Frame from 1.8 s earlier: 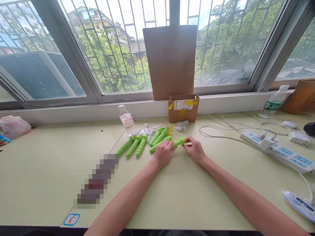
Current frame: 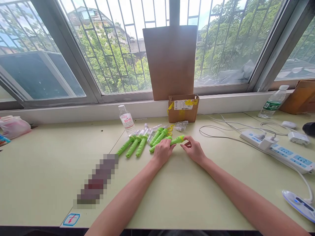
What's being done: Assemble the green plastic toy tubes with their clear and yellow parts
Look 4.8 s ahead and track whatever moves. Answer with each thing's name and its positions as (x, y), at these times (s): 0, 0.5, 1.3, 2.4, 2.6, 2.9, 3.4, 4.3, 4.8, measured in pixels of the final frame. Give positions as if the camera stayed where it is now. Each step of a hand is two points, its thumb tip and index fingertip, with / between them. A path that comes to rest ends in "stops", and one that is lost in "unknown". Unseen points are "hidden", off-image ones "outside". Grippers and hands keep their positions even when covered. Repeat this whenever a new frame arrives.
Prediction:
right hand: (182, 145)/(183, 141) (182, 145)/(180, 138) (184, 140)/(183, 142) (189, 136)/(188, 137) (189, 137)/(188, 137) (188, 137)/(188, 138) (188, 137)/(189, 138) (189, 136)/(190, 138) (193, 134)/(189, 137)

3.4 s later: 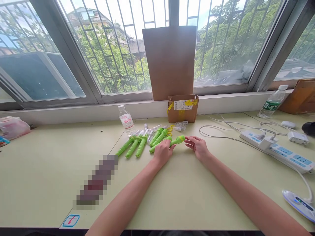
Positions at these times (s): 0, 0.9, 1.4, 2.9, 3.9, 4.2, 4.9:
right hand: (188, 137)/(188, 138) (188, 136)/(190, 138) (193, 134)/(189, 137) (177, 134)/(175, 131) (178, 136)/(174, 134) (180, 136)/(178, 135) (182, 132)/(186, 139)

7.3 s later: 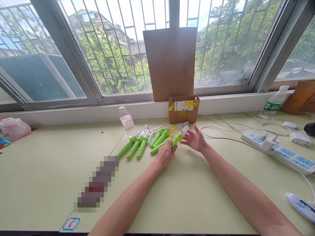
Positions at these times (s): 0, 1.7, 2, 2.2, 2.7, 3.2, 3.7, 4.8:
green plastic toy tube: (175, 140) (161, 139) (161, 138) (160, 138) (166, 140) (174, 140) (175, 143) (175, 143)
clear cap with red dot: (184, 131) (160, 122) (162, 122) (161, 121) (168, 125) (185, 131) (186, 133) (186, 134)
left hand: (176, 146)/(174, 145) (164, 143)/(162, 139) (164, 142)/(161, 138) (163, 142)/(161, 139) (168, 145)/(166, 141) (174, 145)/(171, 142) (173, 147)/(172, 144) (174, 147)/(173, 144)
right hand: (194, 124)/(182, 130) (148, 142)/(149, 135) unknown

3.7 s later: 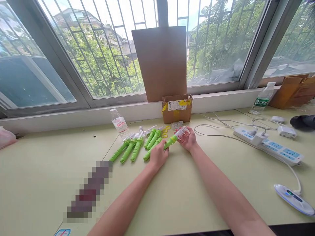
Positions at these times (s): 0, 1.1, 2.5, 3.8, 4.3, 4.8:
left hand: (167, 147)/(167, 144) (169, 148)/(168, 145) (170, 148)/(170, 148) (168, 143)/(169, 148) (172, 148)/(170, 147) (172, 146)/(170, 151)
right hand: (186, 127)/(182, 128) (182, 127)/(179, 132) (180, 132)/(182, 134) (180, 130)/(179, 132) (178, 131)/(179, 133) (182, 128)/(185, 134)

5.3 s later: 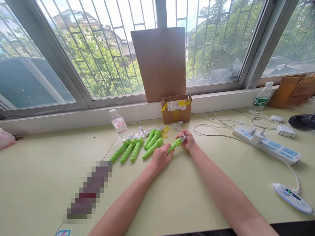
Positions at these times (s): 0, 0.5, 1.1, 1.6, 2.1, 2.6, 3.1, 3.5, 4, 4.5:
green plastic toy tube: (174, 146) (169, 145) (171, 146) (169, 148) (168, 151) (175, 153) (169, 153) (174, 152) (170, 153) (174, 151)
left hand: (173, 151)/(170, 150) (170, 149)/(167, 148) (169, 150)/(166, 150) (166, 151)/(164, 149) (163, 154)/(163, 154) (165, 151)/(166, 153) (167, 157)/(165, 160) (165, 153)/(166, 154) (169, 161)/(165, 163) (165, 152)/(166, 153)
right hand: (181, 130)/(186, 134) (179, 130)/(181, 137) (179, 136)/(182, 141) (176, 140)/(177, 145) (178, 152)/(175, 150) (183, 157)/(182, 155) (180, 148)/(174, 148) (183, 153)/(180, 153) (180, 145)/(176, 147) (185, 151)/(182, 151)

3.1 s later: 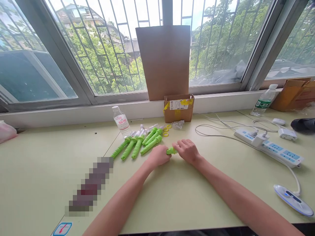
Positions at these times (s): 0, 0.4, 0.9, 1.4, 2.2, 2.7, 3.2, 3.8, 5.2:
left hand: (167, 155)/(166, 158) (166, 151)/(167, 152) (170, 159)/(166, 161) (166, 150)/(167, 151) (169, 155)/(166, 157) (170, 158)/(168, 161) (169, 155)/(168, 156) (173, 161)/(169, 163) (169, 154)/(169, 155)
right hand: (181, 147)/(175, 146) (183, 152)/(181, 151) (181, 144)/(177, 145) (185, 150)/(183, 150) (185, 147)/(181, 148) (181, 143)/(179, 146) (185, 149)/(181, 149) (180, 142)/(179, 145) (185, 149)/(182, 149)

